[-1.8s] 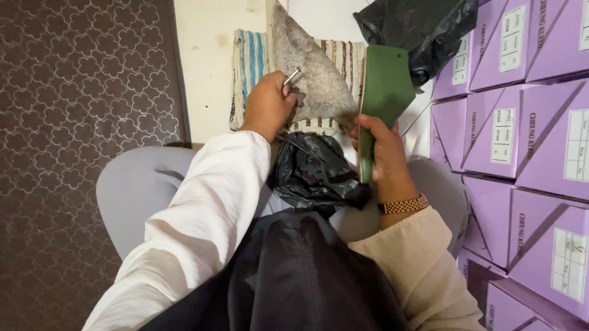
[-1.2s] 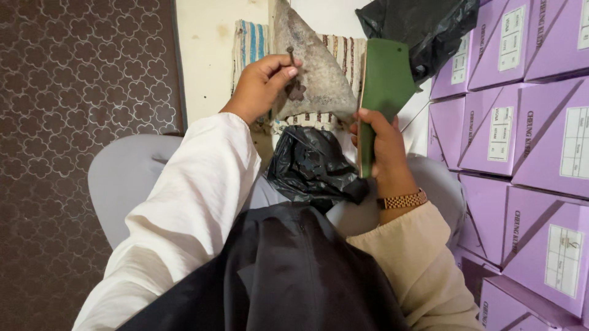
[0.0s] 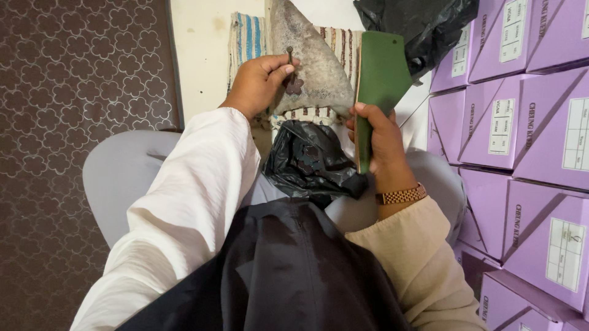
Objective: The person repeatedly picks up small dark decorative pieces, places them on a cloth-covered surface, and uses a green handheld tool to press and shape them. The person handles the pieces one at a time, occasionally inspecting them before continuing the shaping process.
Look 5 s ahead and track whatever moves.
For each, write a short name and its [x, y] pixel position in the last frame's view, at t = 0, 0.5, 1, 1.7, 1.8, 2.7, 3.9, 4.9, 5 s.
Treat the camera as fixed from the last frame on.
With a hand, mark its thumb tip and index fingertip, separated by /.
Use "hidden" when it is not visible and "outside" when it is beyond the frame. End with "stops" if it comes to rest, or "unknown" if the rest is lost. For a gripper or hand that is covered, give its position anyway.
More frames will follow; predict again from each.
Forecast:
green plastic shoe last: [377, 92] [378, 91] [376, 92] [293, 84] [280, 92] [296, 83] [350, 89] [325, 51] [325, 51]
metal hole punch: [291, 62] [294, 62] [300, 72] hidden hidden [278, 95] [262, 56] [336, 69] [337, 70]
dark brown flower cutout: [294, 85] [294, 85] [294, 85] hidden hidden hidden [276, 85] [309, 67] [313, 67]
left hand: [291, 68]/[296, 61] [293, 68]/[298, 62] [300, 78]/[299, 68] [277, 87]/[280, 74] [273, 90]/[276, 79] [279, 99]/[279, 88] [269, 58]/[277, 58] [304, 81]/[310, 65] [302, 73]/[310, 64]
right hand: [362, 106]/[365, 103] [362, 105]/[366, 102] [360, 109]/[366, 105] [277, 130]/[309, 79] [270, 134]/[301, 78] [285, 132]/[322, 61] [330, 114]/[373, 73] [344, 71]/[343, 62] [343, 75]/[342, 65]

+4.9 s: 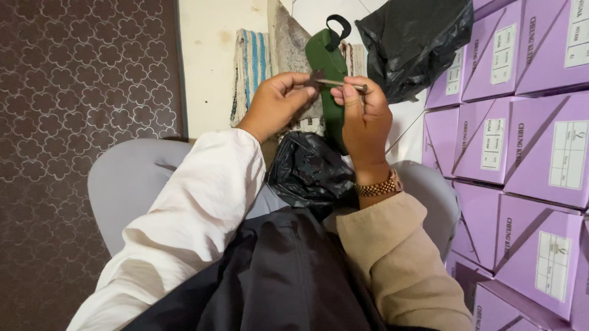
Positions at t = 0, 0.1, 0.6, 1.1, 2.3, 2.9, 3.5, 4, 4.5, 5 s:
green plastic shoe last: [331, 81] [331, 81] [331, 81] [331, 81] [331, 81] [331, 81] [331, 81] [331, 81] [331, 81] [314, 74]
metal hole punch: [341, 84] [341, 85] [367, 79] [354, 79] [323, 86] [312, 86] [302, 85] [293, 83] [290, 80] [285, 79]
dark brown flower cutout: [316, 79] [319, 79] [315, 77] [320, 73] [302, 89] [298, 89] [291, 87] [291, 87] hidden hidden
left hand: [311, 91]/[316, 77] [309, 84]/[317, 76] [305, 72]/[312, 69] [311, 76]/[316, 68] [289, 93]/[293, 80] [289, 94]/[290, 81] [281, 89]/[282, 77] [286, 92]/[284, 82] [292, 86]/[292, 73] [286, 86]/[284, 81]
right hand: [348, 86]/[347, 78] [347, 89]/[346, 81] [382, 77]/[380, 72] [357, 81]/[364, 73] [327, 86]/[327, 79] [313, 89]/[314, 82] [303, 86]/[305, 79] [300, 82]/[301, 76] [292, 82]/[294, 75] [292, 122]/[330, 79]

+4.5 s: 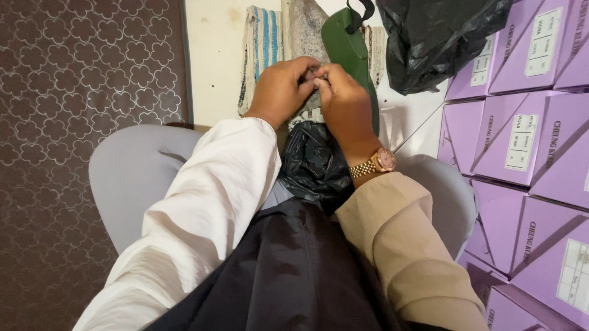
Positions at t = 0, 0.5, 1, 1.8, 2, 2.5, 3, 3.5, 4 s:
green plastic shoe last: [350, 60] [345, 72] [370, 80] [525, 75] [318, 103] [358, 84] [345, 82] [348, 85] [344, 95]
metal hole punch: [315, 77] [310, 75] [301, 85] [300, 85] [299, 85] [297, 86] [302, 73] [323, 79] [348, 85]
left hand: [316, 84]/[316, 69] [310, 84]/[308, 77] [302, 92]/[299, 84] [301, 92]/[298, 84] [299, 85]/[294, 81] [302, 89]/[300, 83] [307, 77]/[303, 67] [320, 88]/[318, 79] [320, 80]/[321, 71]
right hand: [317, 79]/[321, 72] [314, 122]/[359, 77] [335, 133]/[381, 87] [328, 126]/[372, 94] [299, 155]/[329, 90] [323, 131]/[364, 81] [324, 123]/[367, 74] [328, 103]/[363, 64] [346, 85]/[346, 77]

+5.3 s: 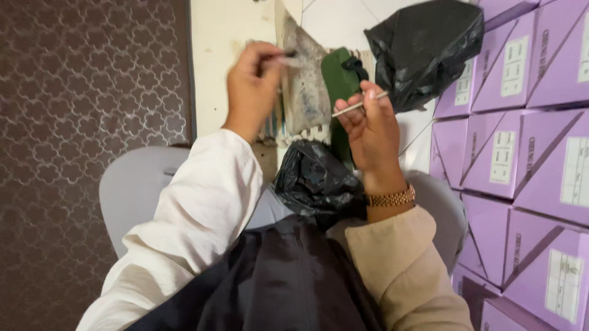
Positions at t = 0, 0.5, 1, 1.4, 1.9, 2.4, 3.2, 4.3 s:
green plastic shoe last: [342, 97] [342, 97] [342, 97] [342, 97] [348, 106] [373, 99] [392, 98] [395, 94]
metal hole punch: [360, 104] [344, 110] [378, 93] [378, 135] hidden hidden [406, 115] [375, 125]
dark brown flower cutout: [289, 54] outside outside outside outside outside outside hidden
left hand: [284, 59]/[285, 52] outside [253, 50]/[246, 41] [324, 188]/[329, 188] [318, 179]/[316, 180] [317, 175]/[317, 174] [322, 173]/[323, 168] [314, 118]/[320, 109]
right hand: [374, 93]/[365, 86] [355, 99]/[346, 96] [387, 88]/[377, 90] [355, 138]/[360, 137] [329, 133]/[368, 113] [357, 119]/[383, 112] [384, 110]/[405, 97] [343, 120]/[340, 113]

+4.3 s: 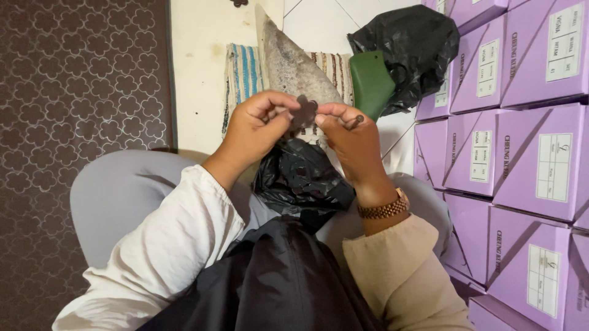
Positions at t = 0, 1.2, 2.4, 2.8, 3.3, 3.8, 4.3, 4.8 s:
metal hole punch: [352, 123] [336, 123] [315, 102] [314, 100] [311, 101] [331, 87] [310, 93] [310, 91]
dark brown flower cutout: [304, 111] [308, 98] [293, 104] [292, 103] [291, 103] [292, 102] [292, 101] [291, 97]
left hand: [290, 117]/[295, 108] [298, 103]/[296, 87] [277, 113]/[271, 106] [283, 116]/[278, 102] [285, 116]/[283, 98] [288, 114]/[282, 99] [288, 113]/[280, 97] [288, 114]/[289, 105]
right hand: [320, 119]/[317, 113] [317, 110]/[320, 103] [297, 102]/[301, 97] [296, 100]/[300, 93] [296, 102]/[303, 100] [327, 88]/[321, 85] [308, 93]/[307, 88] [312, 91]/[310, 87]

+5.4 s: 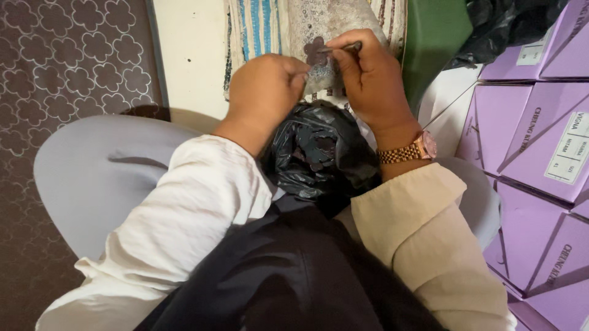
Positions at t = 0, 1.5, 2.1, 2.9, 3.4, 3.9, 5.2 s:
green plastic shoe last: [431, 40] [431, 40] [431, 40] [431, 40] [423, 45] [430, 48] [384, 38]
metal hole punch: [340, 49] [340, 48] [336, 51] [336, 48] [325, 50] [325, 53] [327, 47]
left hand: [304, 76]/[308, 67] [296, 66]/[288, 46] [310, 70]/[299, 56] [325, 56]/[327, 36] [322, 57]/[321, 47] stops
right hand: [337, 52]/[339, 45] [333, 52]/[335, 43] [330, 55]/[334, 47] [331, 57]/[331, 47] [374, 83]/[422, 61] [395, 78]/[404, 72] [332, 115]/[405, 45]

